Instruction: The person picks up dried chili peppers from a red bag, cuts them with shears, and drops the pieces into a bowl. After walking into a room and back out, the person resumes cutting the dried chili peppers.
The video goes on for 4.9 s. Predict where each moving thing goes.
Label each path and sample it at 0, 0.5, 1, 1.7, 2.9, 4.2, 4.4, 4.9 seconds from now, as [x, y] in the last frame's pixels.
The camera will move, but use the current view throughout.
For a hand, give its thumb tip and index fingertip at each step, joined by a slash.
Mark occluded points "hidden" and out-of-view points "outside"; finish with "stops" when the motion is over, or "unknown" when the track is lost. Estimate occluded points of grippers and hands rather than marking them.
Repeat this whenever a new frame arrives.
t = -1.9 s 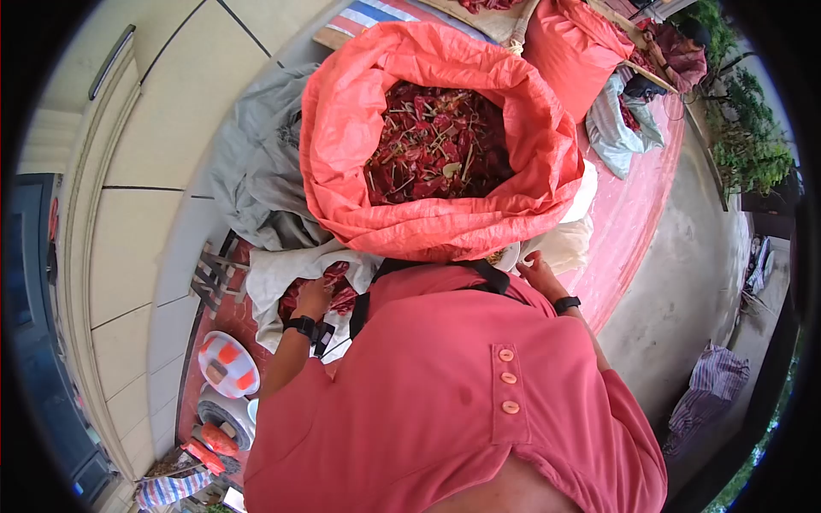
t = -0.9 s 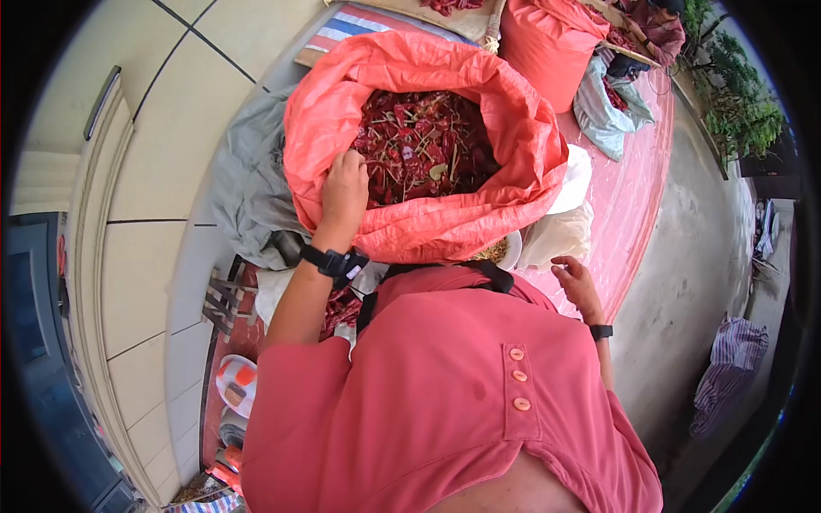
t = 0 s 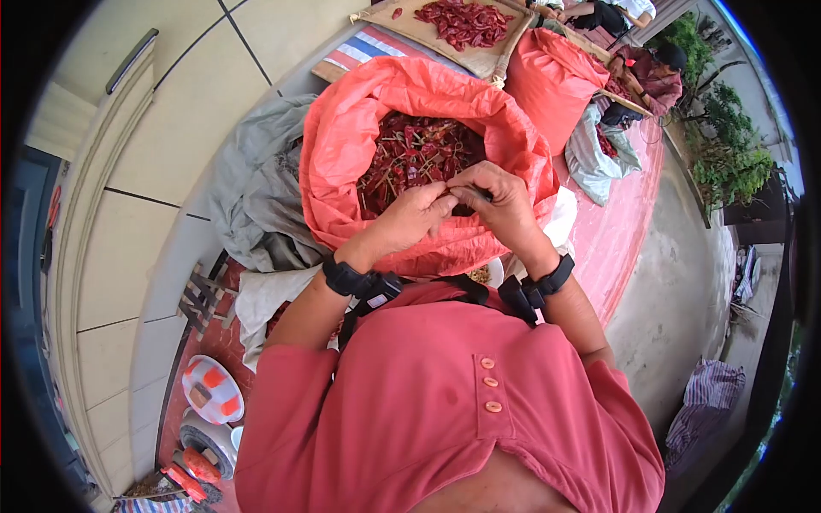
small blue-handled shears: [482, 194] [491, 208] [533, 241] [525, 274] [489, 183] [520, 269] [514, 279] [519, 290]
dried red chili pepper: [452, 196] [455, 204] [390, 251] hidden hidden hidden hidden hidden
dried red chili pepper: hidden hidden hidden hidden [457, 178] [326, 306] hidden hidden
left hand: [454, 201]/[453, 206] [466, 211]/[455, 206] [400, 256]/[405, 256] [402, 211]/[410, 205] [459, 175]/[459, 172] [329, 316]/[329, 307] [316, 322]/[312, 313] [387, 201]/[392, 198]
right hand: [458, 193]/[456, 184] [475, 187]/[468, 189] [511, 239]/[512, 238] [513, 275]/[511, 267] [466, 175]/[465, 163] [509, 278]/[507, 274] [505, 291]/[501, 282] [510, 295]/[506, 289]

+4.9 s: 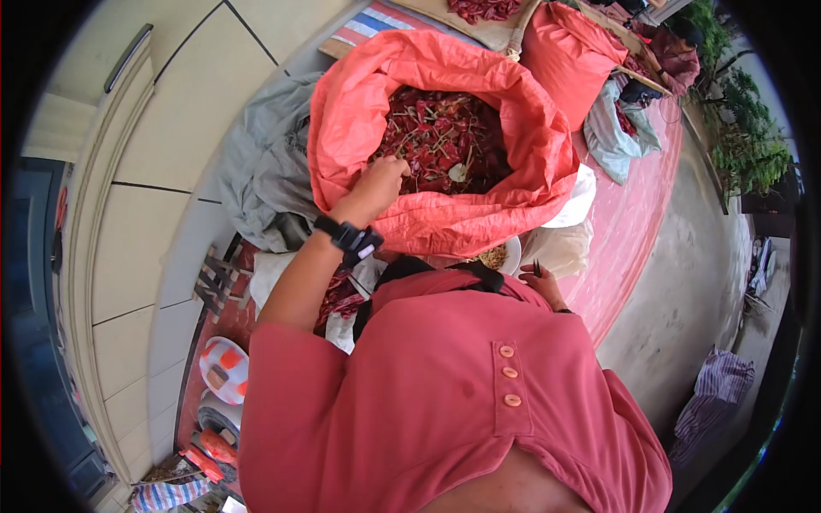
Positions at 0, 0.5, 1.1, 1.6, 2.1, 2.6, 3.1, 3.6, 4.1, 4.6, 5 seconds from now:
small blue-handled shears: [536, 271] [562, 285] [531, 170] [501, 152] [491, 153] [471, 156] [480, 166] [531, 155] [541, 243] [542, 273] [547, 270]
broad dried red chili pepper: hidden hidden [451, 139] [448, 150] [449, 158] [441, 166] [450, 164] [365, 258] hidden hidden hidden
left hand: [398, 178]/[404, 176] [393, 163]/[396, 159] [421, 132]/[428, 121] [444, 162]/[423, 122] [460, 174]/[449, 145] [454, 169]/[454, 174] [459, 168]/[456, 165] [372, 267]/[376, 263] [357, 299]/[351, 294] [470, 247]/[449, 252] [462, 194]/[454, 190]
right hand: [527, 275]/[523, 269] [552, 283]/[549, 276] [502, 160]/[504, 139] [473, 148]/[471, 144] [463, 153]/[459, 150] [450, 153]/[447, 157] [465, 140]/[461, 146] [519, 131]/[513, 129] [528, 250]/[527, 247] [530, 274]/[526, 270] [535, 267]/[531, 264]

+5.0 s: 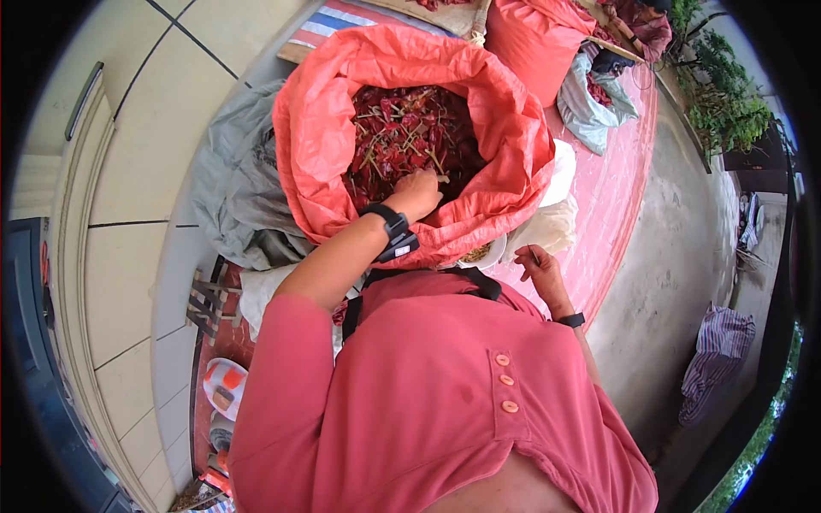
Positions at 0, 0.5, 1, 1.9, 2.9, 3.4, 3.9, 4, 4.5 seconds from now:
small blue-handled shears: [534, 259] [552, 227] [482, 153] [497, 158] [539, 229] [529, 250] [568, 250] [579, 251] [498, 175]
dried red chili pepper: hidden [433, 146] [442, 137] [447, 170] [319, 296] hidden hidden hidden hidden
left hand: [438, 192]/[429, 188] [426, 147]/[430, 155] [430, 140]/[440, 145] [455, 174]/[452, 178] [329, 306]/[330, 302] [360, 269]/[365, 266] [362, 194]/[363, 195] [368, 189]/[368, 188] [407, 160]/[409, 147]
right hand: [522, 258]/[517, 255] [531, 225]/[526, 219] [460, 152]/[459, 139] [463, 160]/[464, 160] [517, 239]/[520, 238] [515, 253]/[512, 251] [552, 247]/[548, 244] [562, 243]/[558, 238] [469, 184]/[465, 168]

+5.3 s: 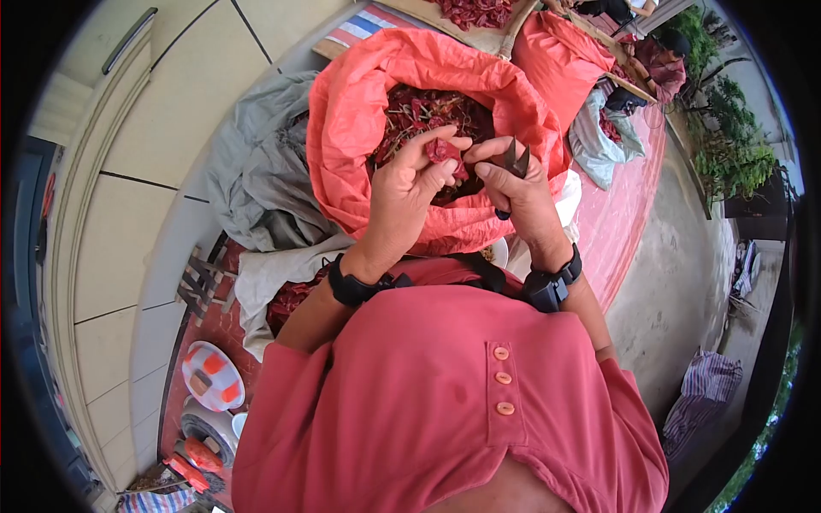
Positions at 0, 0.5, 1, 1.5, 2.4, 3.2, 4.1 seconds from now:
small blue-handled shears: [511, 174] [510, 174] [442, 182] [416, 178] [470, 175] [526, 216] [517, 184]
dried red chili pepper: [445, 156] [432, 183] [307, 284] hidden hidden hidden hidden
dried red chili pepper: hidden hidden hidden hidden [442, 181] [438, 191] [471, 170]
left hand: [453, 162]/[451, 126] [432, 166]/[442, 162] [314, 279]/[305, 279] [331, 276]/[328, 276] [443, 199]/[430, 198] [440, 196]/[451, 175] [465, 175]/[466, 163]
right hand: [480, 162]/[478, 154] [480, 166]/[479, 161] [439, 191]/[436, 185] [412, 190]/[411, 184] [454, 187]/[453, 187] [509, 234]/[512, 230] [500, 193]/[506, 187]

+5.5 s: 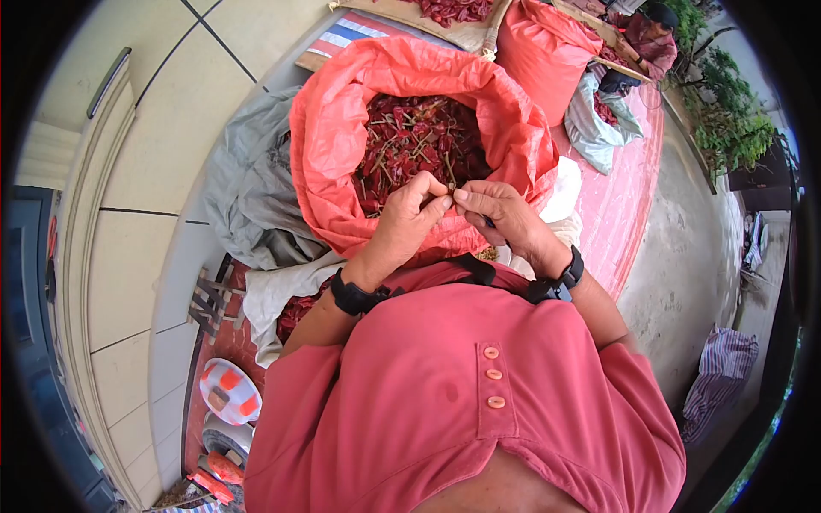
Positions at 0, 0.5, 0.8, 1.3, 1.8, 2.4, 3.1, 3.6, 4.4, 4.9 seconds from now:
small blue-handled shears: [480, 210] [474, 188] [471, 187] [462, 188] [470, 205] [518, 267] [523, 262] [555, 273] [483, 168] [488, 179]
dried red chili pepper: [443, 192] [442, 187] [442, 187] [439, 189] [424, 213] [329, 310] hidden hidden hidden hidden
dried red chili pepper: hidden hidden hidden hidden hidden hidden hidden hidden [430, 159] [438, 181]
left hand: [447, 199]/[441, 198] [437, 183]/[439, 185] [441, 187]/[442, 186] [440, 189]/[441, 190] [419, 204]/[422, 202] [333, 317]/[335, 310] [379, 190]/[386, 185] [379, 164]/[377, 159] [403, 154]/[409, 143] [444, 188]/[432, 157]
right hand: [462, 192]/[462, 214] [463, 192]/[466, 199] [453, 195]/[457, 194] [450, 193]/[462, 191] [458, 164]/[452, 189] [506, 251]/[508, 269] [513, 265]/[515, 268] [546, 266]/[542, 268] [454, 165]/[454, 150] [463, 174]/[465, 166]

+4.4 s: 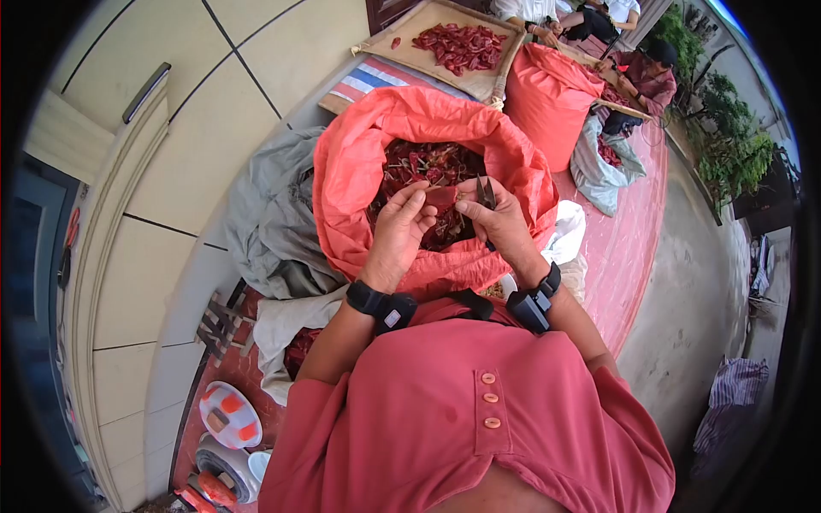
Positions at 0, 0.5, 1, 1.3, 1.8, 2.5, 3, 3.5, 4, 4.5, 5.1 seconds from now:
small blue-handled shears: [486, 205] [491, 215] [486, 225] [481, 244] [477, 241] [464, 232] [459, 232] [478, 250] [469, 232] [534, 277] [528, 302]
dried red chili pepper: [440, 198] [447, 217] [454, 228] [447, 237] [428, 226] [428, 229] [433, 232] [432, 225] [433, 233] [341, 312] hidden
left hand: [417, 193]/[423, 183] [452, 223]/[442, 196] [452, 237]/[439, 235] [450, 248]/[438, 247] [420, 225]/[439, 219] [428, 228]/[431, 226] [437, 230]/[433, 232] [430, 225]/[429, 229] [441, 232]/[436, 232] [347, 317]/[348, 312] [394, 254]/[398, 248]
right hand: [461, 203]/[461, 190] [469, 211]/[470, 204] [461, 217]/[464, 219] [459, 227]/[459, 231] [466, 229]/[460, 233] [450, 239]/[454, 234] [448, 237]/[452, 236] [461, 228]/[460, 250] [453, 227]/[455, 229] [520, 284]/[522, 285] [519, 304]/[516, 301]

